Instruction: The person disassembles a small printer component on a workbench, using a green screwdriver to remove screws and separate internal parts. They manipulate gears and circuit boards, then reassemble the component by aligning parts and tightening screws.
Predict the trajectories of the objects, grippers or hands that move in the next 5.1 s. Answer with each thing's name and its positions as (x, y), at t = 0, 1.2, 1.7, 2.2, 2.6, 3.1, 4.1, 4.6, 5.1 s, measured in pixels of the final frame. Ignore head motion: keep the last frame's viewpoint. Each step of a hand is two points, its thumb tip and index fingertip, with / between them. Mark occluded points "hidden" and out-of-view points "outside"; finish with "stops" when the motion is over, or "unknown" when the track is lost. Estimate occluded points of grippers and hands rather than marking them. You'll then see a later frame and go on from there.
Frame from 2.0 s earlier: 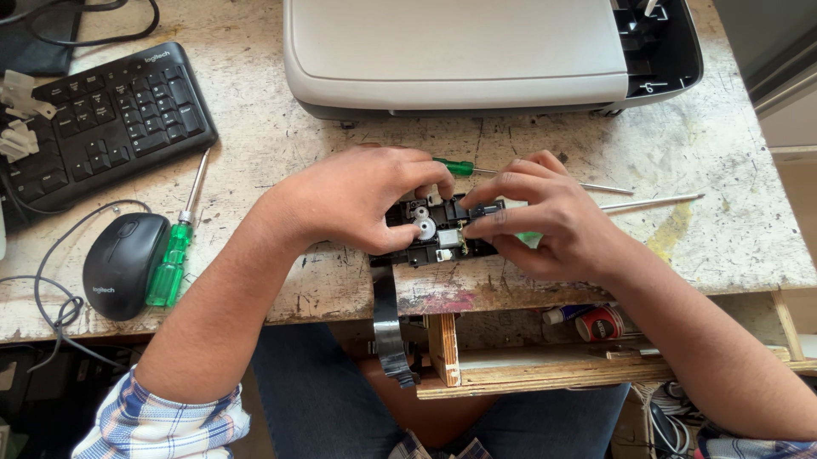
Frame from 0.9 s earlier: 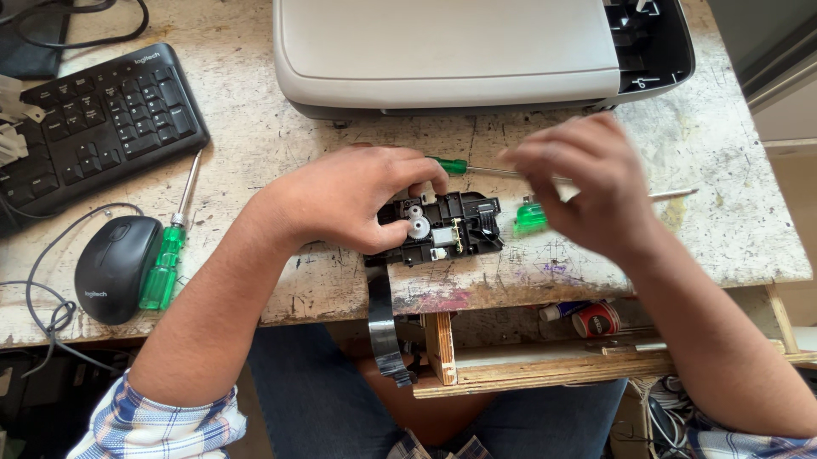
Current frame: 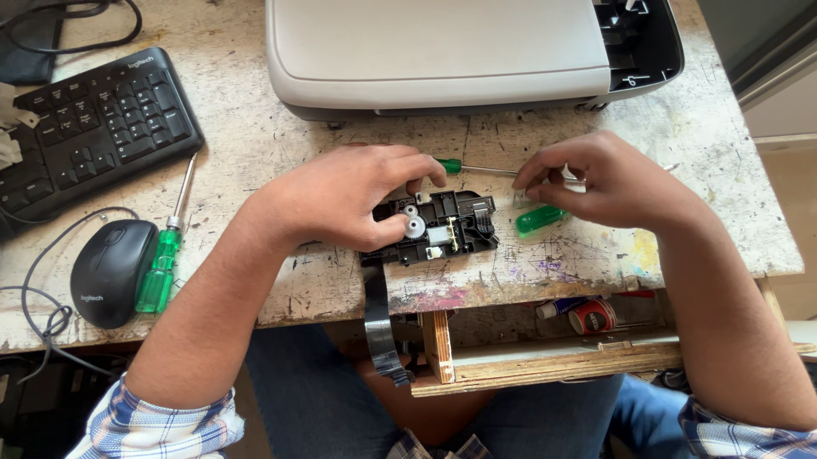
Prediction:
small metal motor bracket: (521, 195) (438, 224) (426, 236) (428, 233) (429, 231) (431, 232) stops
left hand: (392, 224)/(436, 178) (400, 231)/(434, 181) (399, 233)/(433, 180) (397, 233)/(433, 180) (397, 231)/(433, 183) (394, 233)/(432, 184) (415, 223)/(433, 181) (413, 224)/(430, 189) (409, 231)/(427, 208)
right hand: (534, 197)/(518, 185) (465, 239)/(451, 229) (450, 245)/(439, 235) (448, 251)/(440, 240) (455, 243)/(446, 227) (444, 249)/(434, 215) (447, 251)/(441, 225) stops

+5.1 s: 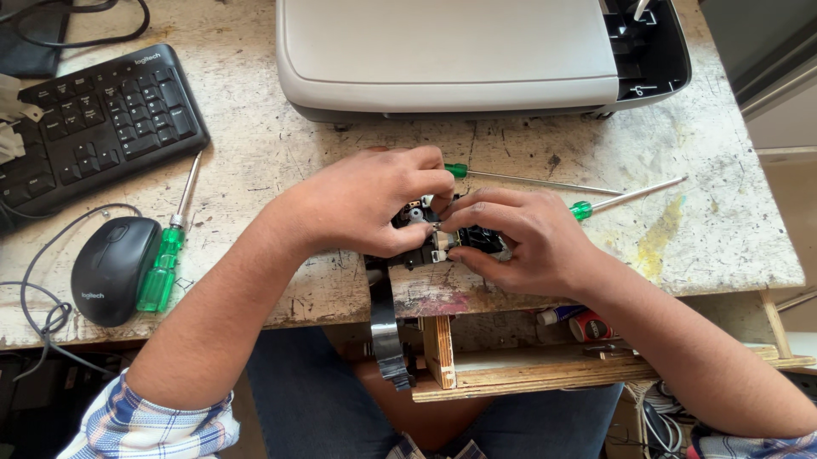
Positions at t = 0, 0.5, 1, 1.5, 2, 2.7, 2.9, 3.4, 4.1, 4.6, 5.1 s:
small metal motor bracket: (443, 238) (443, 237) (439, 236) (433, 226) (444, 249) stops
left hand: (416, 233)/(433, 210) (420, 232)/(426, 217) (421, 229)/(413, 221) (417, 220)/(417, 201) (426, 283)/(443, 197) (423, 283)/(452, 197) (420, 280)/(454, 194) (422, 282)/(451, 203) (420, 282)/(451, 205) (424, 281)/(455, 201) (424, 279)/(455, 195)
right hand: (455, 257)/(449, 229) (455, 254)/(444, 226) (468, 230)/(450, 221) (457, 233)/(453, 221) (458, 241)/(453, 227) (458, 242)/(456, 231) (457, 240)/(454, 229) (468, 247)/(442, 236) (473, 255)/(434, 243) (468, 251)/(430, 237) (464, 244)/(429, 231)

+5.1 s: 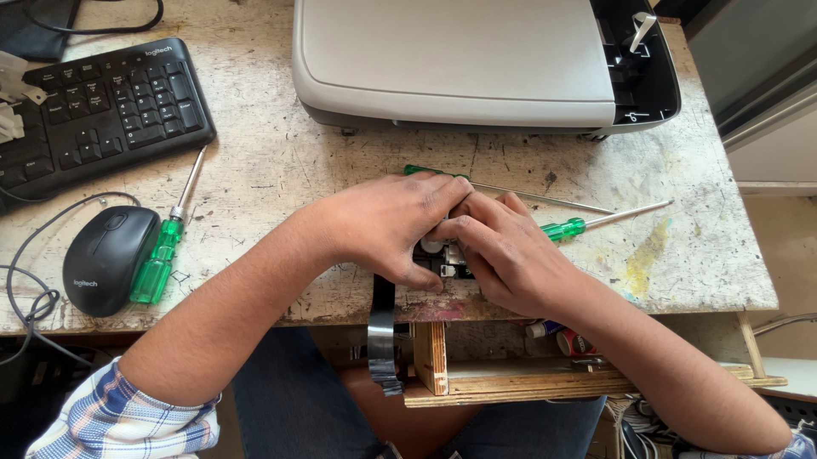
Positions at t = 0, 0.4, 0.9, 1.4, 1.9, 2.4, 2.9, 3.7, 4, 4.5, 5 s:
left hand: (428, 285)/(461, 204) (430, 287)/(457, 203) (422, 245)/(457, 204) (436, 246)/(457, 230) (434, 240)/(454, 215) (433, 240)/(450, 207) (433, 252)/(449, 204) (427, 250)/(451, 205) (428, 247)/(453, 204) (434, 250)/(453, 201) (429, 249)/(453, 209)
right hand: (468, 253)/(436, 237) (474, 244)/(443, 230) (497, 222)/(483, 217) (503, 223)/(494, 218) (486, 264)/(458, 257) (490, 265)/(463, 259) (486, 247)/(466, 235) (482, 252)/(466, 238) (476, 251)/(462, 237) (476, 247)/(464, 238) (548, 262)/(545, 225)

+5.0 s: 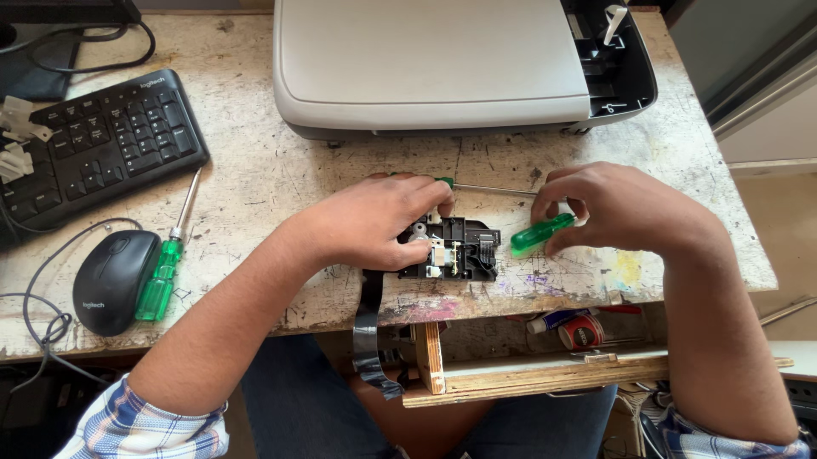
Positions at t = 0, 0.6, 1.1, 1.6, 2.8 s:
long green-handled screwdriver: (566, 223) (624, 168) (571, 161) (584, 157) (588, 159)
left hand: (417, 251)/(439, 210) (426, 224)/(439, 211) (426, 224)/(440, 212) (425, 223)/(440, 213) (421, 230)/(440, 211)
right hand: (538, 255)/(534, 220) (620, 166)/(697, 119) (600, 155)/(663, 100) (616, 144)/(684, 91) (621, 152)/(695, 96)

